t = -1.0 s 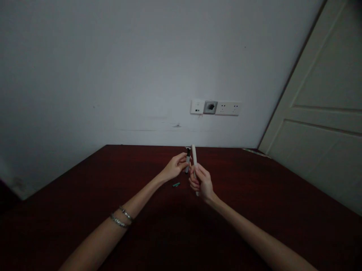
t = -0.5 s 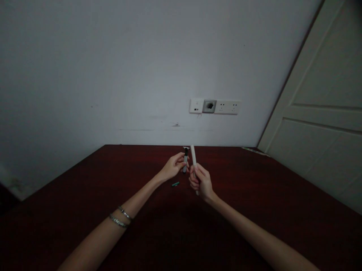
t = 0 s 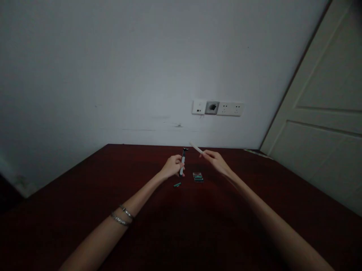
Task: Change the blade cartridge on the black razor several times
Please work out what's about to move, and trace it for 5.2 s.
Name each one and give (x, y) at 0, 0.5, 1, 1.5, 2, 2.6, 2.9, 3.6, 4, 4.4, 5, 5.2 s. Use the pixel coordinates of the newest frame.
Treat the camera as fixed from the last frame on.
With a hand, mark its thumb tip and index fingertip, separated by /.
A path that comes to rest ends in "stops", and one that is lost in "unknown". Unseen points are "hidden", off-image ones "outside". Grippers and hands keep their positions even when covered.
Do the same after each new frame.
black and grey razor handle: (183, 161) (182, 161) (183, 157) (181, 157) (181, 157) (183, 156) (180, 155) (180, 156) (176, 152) (178, 155) (180, 157) (182, 156)
white toothbrush: (204, 154) (206, 156) (210, 154) (209, 158) (205, 159) (197, 161) (192, 172) (191, 169) (201, 183) (193, 197) stops
left hand: (185, 165)/(185, 163) (184, 165)/(185, 163) (183, 161)/(186, 159) (177, 160)/(183, 154) (178, 159)/(183, 154) (182, 161)/(185, 157) (181, 159)/(184, 155) (181, 159)/(183, 155) (177, 156)/(179, 152) (180, 158)/(181, 155) (182, 160)/(183, 157) (184, 159)/(185, 156)
right hand: (201, 154)/(200, 160) (204, 154)/(206, 163) (209, 153)/(211, 161) (207, 159)/(210, 168) (205, 158)/(208, 166) (196, 160)/(195, 166) (191, 168)/(191, 175) (190, 169)/(188, 175) (203, 184)/(196, 182) (195, 198)/(188, 195) (199, 178)/(194, 178) (202, 172)/(199, 174)

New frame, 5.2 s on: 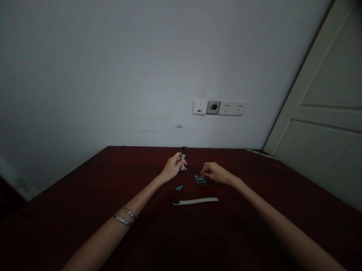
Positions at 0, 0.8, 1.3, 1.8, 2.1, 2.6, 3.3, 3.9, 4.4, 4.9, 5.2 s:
green razor cartridge: hidden (199, 179) (198, 170) (191, 165) (189, 162) (193, 155) (191, 149) (188, 152) stops
left hand: (185, 161)/(186, 157) (187, 165)/(187, 160) (187, 162)/(185, 160) (191, 165)/(189, 160) (189, 161)/(185, 158) (186, 159)/(183, 155) (188, 167)/(186, 163) stops
right hand: (204, 174)/(201, 176) (202, 179)/(200, 180) (199, 169)/(198, 171) (193, 165)/(191, 166) (195, 167)/(190, 164) (198, 156)/(195, 156) (195, 149)/(194, 151) (192, 151)/(189, 152) (191, 151)/(189, 153) (191, 152)/(188, 154) (191, 153)/(189, 157)

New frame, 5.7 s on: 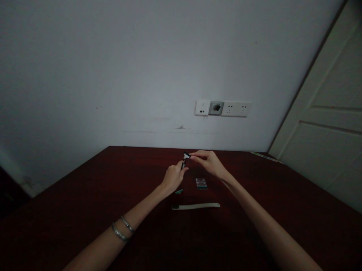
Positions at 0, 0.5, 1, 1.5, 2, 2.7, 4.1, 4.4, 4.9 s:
black and grey razor handle: (183, 164) (179, 162) (180, 163) (224, 169) (233, 184) (223, 189) (226, 196) stops
green razor cartridge: (179, 191) (179, 191) (179, 191) (179, 191) (180, 192) (180, 192) (189, 181) (193, 178) (193, 171)
green razor cartridge: (187, 155) (176, 148) (179, 148) (220, 154) (228, 169) (217, 175) hidden hidden hidden
left hand: (188, 168)/(187, 165) (183, 160)/(184, 156) (185, 162)/(187, 160) (182, 182)/(182, 180) (179, 192)/(177, 188) (179, 193)/(177, 192) (185, 182)/(186, 184) (191, 179)/(192, 181) (190, 171)/(188, 174)
right hand: (192, 158)/(188, 156) (182, 171)/(185, 173) (183, 173)/(185, 177) (224, 176)/(229, 184) (236, 193)/(241, 199) (227, 197)/(232, 202) (205, 181)/(202, 181) (198, 178)/(195, 178) (199, 173)/(195, 172)

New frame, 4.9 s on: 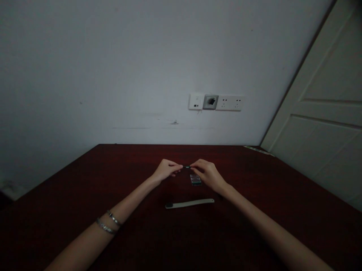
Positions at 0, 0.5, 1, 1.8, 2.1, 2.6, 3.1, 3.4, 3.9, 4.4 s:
green razor cartridge: (187, 167) (184, 170) (182, 176) (182, 180) (184, 174) (183, 172) (188, 177) (194, 174) (194, 177) (194, 179)
left hand: (183, 167)/(182, 170) (184, 167)/(183, 169) (184, 176)/(183, 179) (183, 178)/(185, 181) (184, 179)/(184, 179) (181, 174)/(180, 179) (186, 178)/(185, 183) (190, 180)/(189, 170) (194, 187)/(193, 171) (193, 186)/(193, 173)
right hand: (193, 169)/(189, 169) (189, 176)/(184, 174) (187, 171)/(186, 172) (185, 176)/(186, 178) (187, 171)/(187, 174) (189, 171)/(188, 172) (189, 175)/(190, 176) (196, 171)/(197, 173) (196, 177)/(196, 179) (196, 177)/(196, 180)

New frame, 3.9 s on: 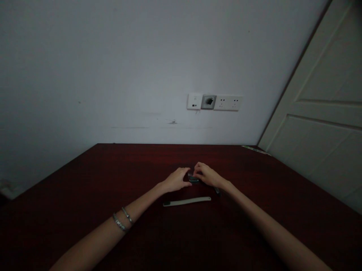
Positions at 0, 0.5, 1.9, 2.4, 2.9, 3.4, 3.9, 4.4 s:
black and grey razor handle: (217, 189) hidden (229, 172) (256, 176) (256, 177) (259, 177) (260, 182) (260, 182)
white toothbrush: (187, 201) (187, 201) (187, 201) (187, 201) (187, 201) (187, 201) (188, 201) (205, 195)
green razor cartridge: hidden hidden (221, 162) (245, 166) (245, 168) stops
clear plastic cartridge case: (193, 179) (193, 179) (207, 172) (242, 176) (246, 177) (243, 179) stops
left hand: (191, 186)/(191, 170) (190, 184)/(191, 172) (206, 179)/(205, 166) (241, 182)/(237, 171) (246, 185)/(242, 174) (236, 179)/(232, 163) (188, 162)/(189, 155) (191, 164)/(193, 158)
right hand: (194, 176)/(194, 178) (194, 176)/(193, 179) (228, 173)/(228, 175) (255, 177)/(253, 176) (255, 177)/(251, 177) (253, 173)/(251, 169) (202, 203)/(196, 196) (216, 197)/(214, 198)

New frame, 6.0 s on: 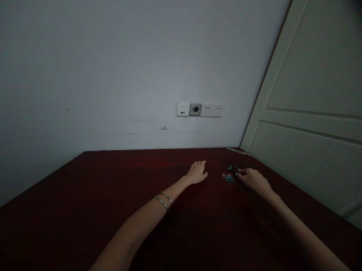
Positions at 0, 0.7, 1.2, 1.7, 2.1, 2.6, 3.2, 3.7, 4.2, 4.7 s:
black and grey razor handle: (236, 173) (236, 173) (236, 173) (236, 173) (236, 173) (236, 173) (241, 177) (239, 176) (215, 165) (193, 167)
white toothbrush: (243, 173) (249, 184) stops
green razor cartridge: (230, 168) (230, 168) (230, 168) (230, 168) (230, 168) (230, 168) (231, 167) (230, 167) (206, 152) (183, 156)
left hand: (208, 173)/(206, 162) (156, 175)/(157, 168) (158, 177)/(159, 173) (158, 177)/(159, 172) (158, 177)/(159, 172) (158, 176)/(159, 172) (164, 170)/(165, 164) (178, 171)/(179, 165) (189, 163)/(189, 167) (191, 161)/(191, 168)
right hand: (238, 175)/(238, 175) (180, 178)/(179, 173) (185, 179)/(182, 175) (185, 178)/(182, 175) (185, 179)/(182, 175) (194, 167)/(191, 162) (239, 174)/(238, 174) (240, 179)/(241, 178) (215, 166)/(216, 165) (193, 170)/(194, 170)

